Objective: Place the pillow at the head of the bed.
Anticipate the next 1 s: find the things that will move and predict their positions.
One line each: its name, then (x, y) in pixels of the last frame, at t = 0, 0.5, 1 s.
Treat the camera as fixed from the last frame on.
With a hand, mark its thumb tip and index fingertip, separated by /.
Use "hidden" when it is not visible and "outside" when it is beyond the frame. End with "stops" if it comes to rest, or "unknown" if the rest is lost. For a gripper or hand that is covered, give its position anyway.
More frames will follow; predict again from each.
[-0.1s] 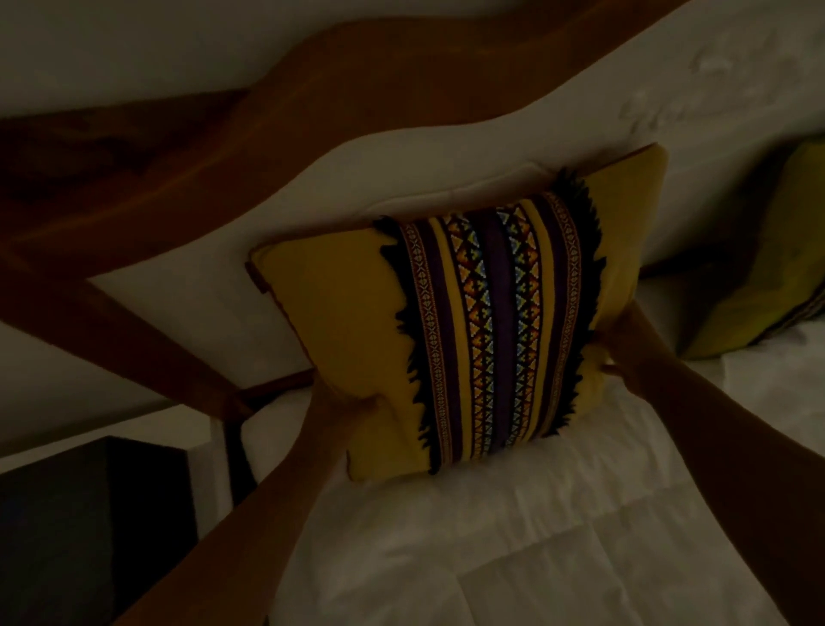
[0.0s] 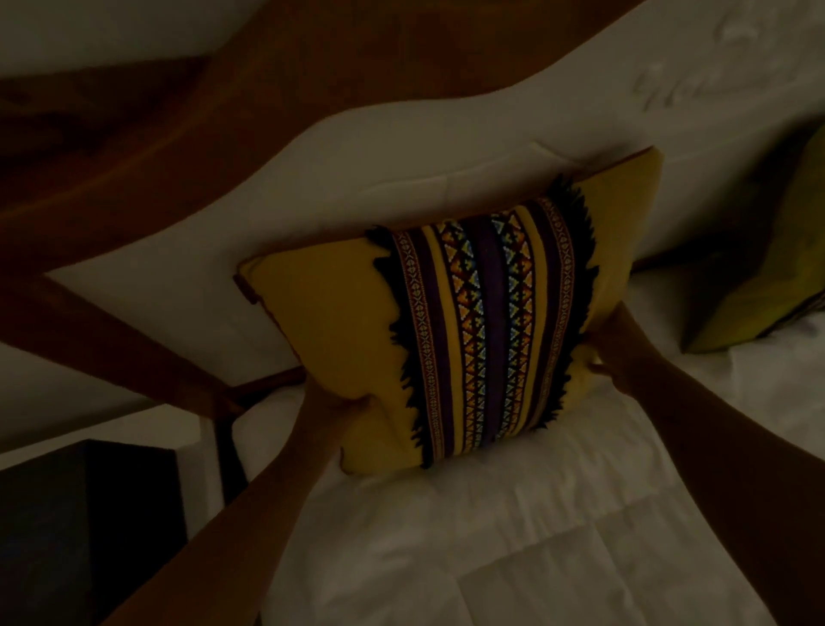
yellow pillow with purple patterned stripe: (459, 323) (461, 331) (456, 340)
left hand: (378, 395)/(335, 356) (375, 390)/(343, 355) (357, 419)/(339, 382)
right hand: (567, 330)/(589, 288) (548, 321)/(578, 301) (554, 392)/(582, 365)

